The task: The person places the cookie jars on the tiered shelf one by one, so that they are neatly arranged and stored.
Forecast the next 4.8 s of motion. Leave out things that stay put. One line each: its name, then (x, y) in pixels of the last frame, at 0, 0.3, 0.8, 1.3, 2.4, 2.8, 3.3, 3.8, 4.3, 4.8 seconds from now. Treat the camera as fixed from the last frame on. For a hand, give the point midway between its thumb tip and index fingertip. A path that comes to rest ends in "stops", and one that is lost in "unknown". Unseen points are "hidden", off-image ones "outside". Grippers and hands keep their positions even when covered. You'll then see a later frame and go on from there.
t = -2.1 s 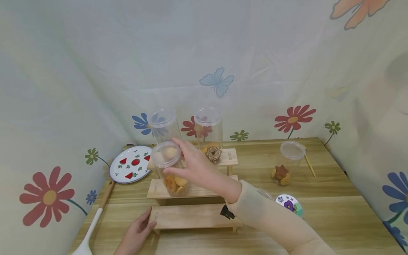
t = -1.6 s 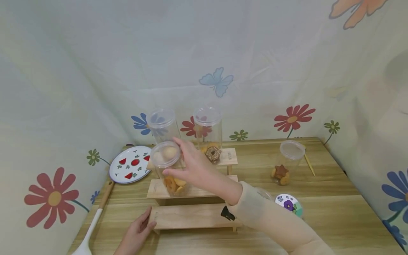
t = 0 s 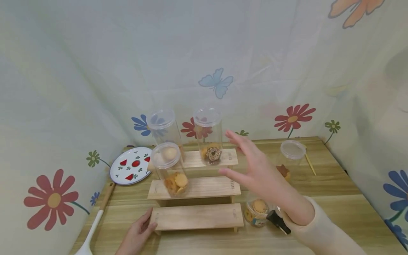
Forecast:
right hand: (219, 150) (232, 149) (256, 148) (277, 147) (286, 150) (285, 152) (286, 152) (288, 149) (289, 148) (286, 150)

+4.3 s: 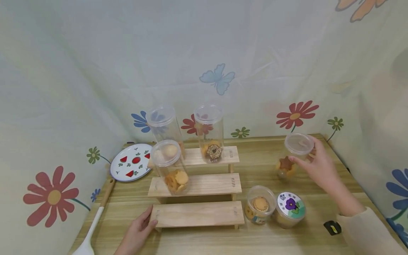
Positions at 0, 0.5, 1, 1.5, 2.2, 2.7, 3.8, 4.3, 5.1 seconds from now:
tall clear jar with brown star cookie: (293, 156) (290, 155) (286, 155) (279, 159) (258, 167) (246, 171) (223, 169) (218, 168) (214, 167)
right hand: (292, 146) (288, 148) (285, 149) (277, 154) (258, 161) (245, 162) (220, 160) (214, 158) (210, 156)

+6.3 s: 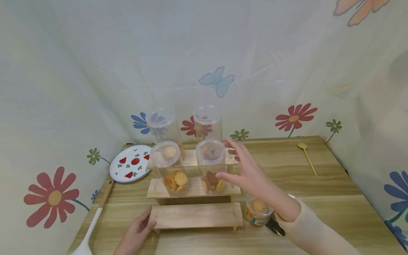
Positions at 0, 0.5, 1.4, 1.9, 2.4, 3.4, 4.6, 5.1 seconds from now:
short cookie jar with clear lid: (258, 210) (258, 210) (258, 210) (258, 210) (259, 207) (259, 206) (263, 197) (265, 196)
right hand: (216, 155) (227, 162) (247, 179) (250, 192) (252, 196) (253, 200) (258, 192) (259, 192)

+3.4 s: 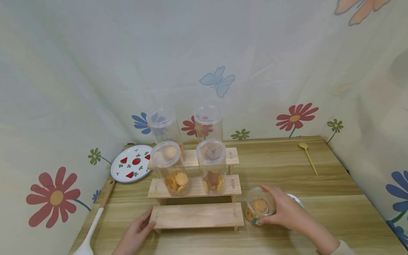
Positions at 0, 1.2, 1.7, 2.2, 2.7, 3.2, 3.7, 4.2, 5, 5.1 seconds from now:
short cookie jar with clear lid: (259, 206) (264, 197) (265, 196) (258, 203) (246, 212) (231, 217) (212, 219) (189, 225) (175, 220) (175, 219)
right hand: (254, 200) (259, 192) (259, 192) (253, 199) (241, 208) (227, 213) (209, 215) (186, 223) (171, 218) (171, 218)

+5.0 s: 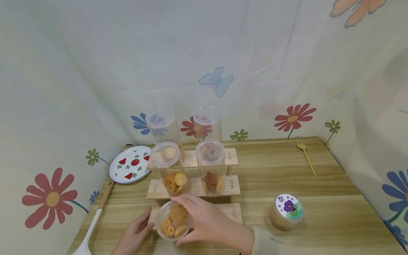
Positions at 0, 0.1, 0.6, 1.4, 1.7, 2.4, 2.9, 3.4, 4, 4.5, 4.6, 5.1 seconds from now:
right hand: (170, 218) (170, 218) (171, 214) (171, 210) (171, 210) (172, 209) (171, 206) (184, 215) (221, 202) (254, 189) (259, 188) (277, 191)

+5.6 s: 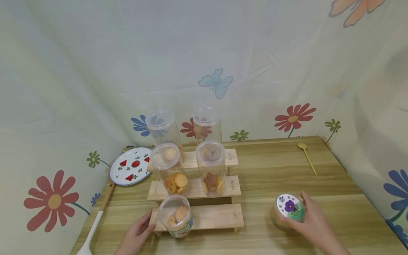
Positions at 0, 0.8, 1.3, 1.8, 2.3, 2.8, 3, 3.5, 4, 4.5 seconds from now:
short jar with purple flower lid: (288, 212) (287, 212) (287, 212) (286, 210) (282, 204) (271, 204) (266, 204) (248, 208) (233, 212) (222, 212)
right hand: (285, 202) (284, 210) (284, 209) (282, 207) (277, 202) (267, 203) (263, 204) (247, 206) (230, 211) (220, 210)

